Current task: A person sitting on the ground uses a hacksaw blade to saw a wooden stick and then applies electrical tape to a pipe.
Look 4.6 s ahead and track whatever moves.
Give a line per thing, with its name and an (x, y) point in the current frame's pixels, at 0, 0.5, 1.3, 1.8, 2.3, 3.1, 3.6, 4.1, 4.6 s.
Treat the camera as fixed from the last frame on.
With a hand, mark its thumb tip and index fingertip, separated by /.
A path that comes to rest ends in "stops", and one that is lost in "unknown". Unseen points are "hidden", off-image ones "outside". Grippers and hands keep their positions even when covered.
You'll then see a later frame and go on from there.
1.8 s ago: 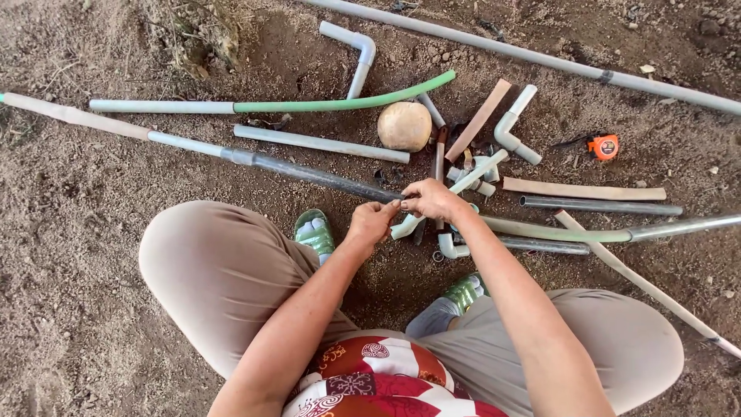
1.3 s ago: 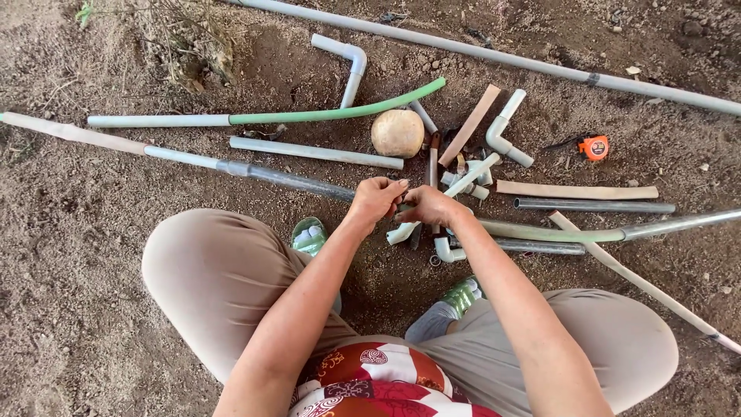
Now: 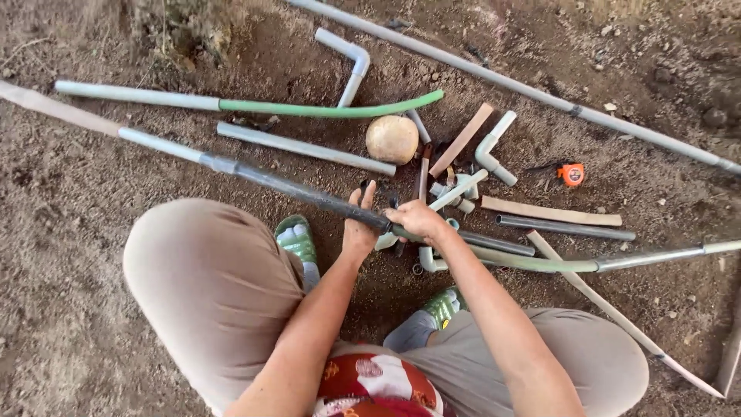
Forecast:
long joined pipe and hose assembly: (365, 217) (366, 222) (367, 212) (367, 209) (338, 202) (365, 212) stops
left hand: (378, 211)/(371, 186) (390, 213)/(390, 205) (372, 252)/(367, 247) (400, 237)/(395, 246) (392, 203)/(389, 213) (393, 218)/(389, 227) (389, 208)/(393, 220) stops
right hand: (387, 212)/(393, 225) (388, 216)/(391, 226) (395, 235)/(395, 218) (397, 232)/(393, 216) (405, 219)/(396, 213) (399, 210)/(403, 220) stops

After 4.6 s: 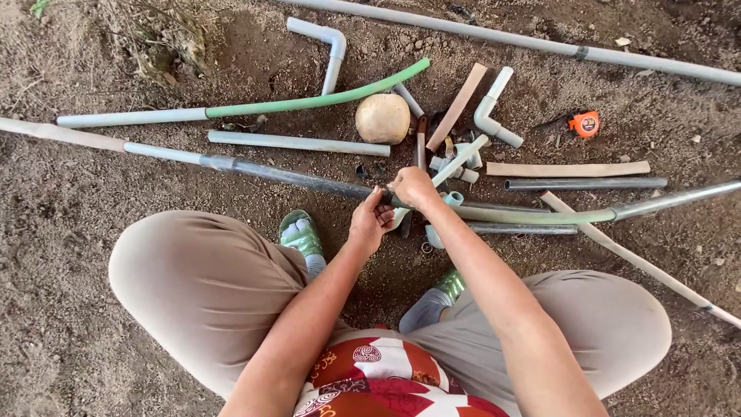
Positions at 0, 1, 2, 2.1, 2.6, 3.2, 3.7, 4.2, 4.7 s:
long joined pipe and hose assembly: (362, 192) (339, 193) (355, 202) (349, 200) (346, 203) (538, 186) (609, 186) (609, 186) (485, 158)
left hand: (377, 187)/(384, 198) (369, 186)/(371, 196) (300, 178)/(306, 179) (312, 179)/(309, 178) (292, 176)/(302, 182) (494, 173)/(507, 195) (373, 224)/(377, 204) (391, 176)/(392, 141) (328, 132)/(328, 98)
right hand: (391, 188)/(393, 191) (380, 218)/(381, 216) (650, 184)/(681, 203) (621, 200)/(633, 218) (628, 215)/(628, 219) outside (571, 237)/(570, 239) (588, 131)/(595, 118) (437, 162)/(440, 137)

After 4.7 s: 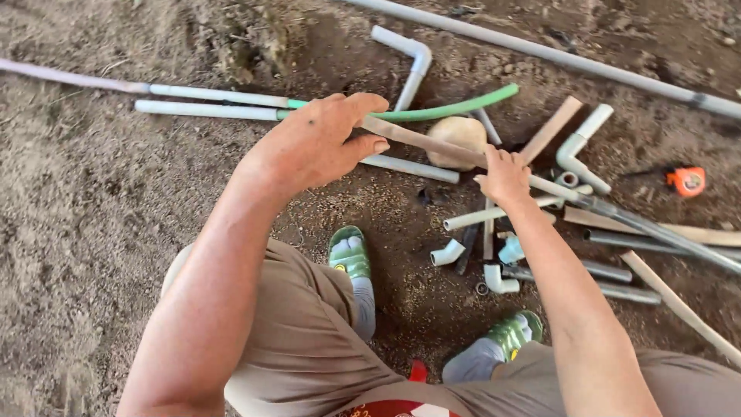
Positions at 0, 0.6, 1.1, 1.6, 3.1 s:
long joined pipe and hose assembly: (533, 181) (467, 198) (481, 238) (462, 257) (462, 257)
left hand: (377, 143)/(381, 106) (363, 128)/(369, 96) (373, 178)/(390, 136) (375, 184)/(383, 145) (379, 213)/(391, 172)
right hand: (480, 178)/(487, 151) (471, 210)/(473, 194) (484, 238)/(482, 209) unknown

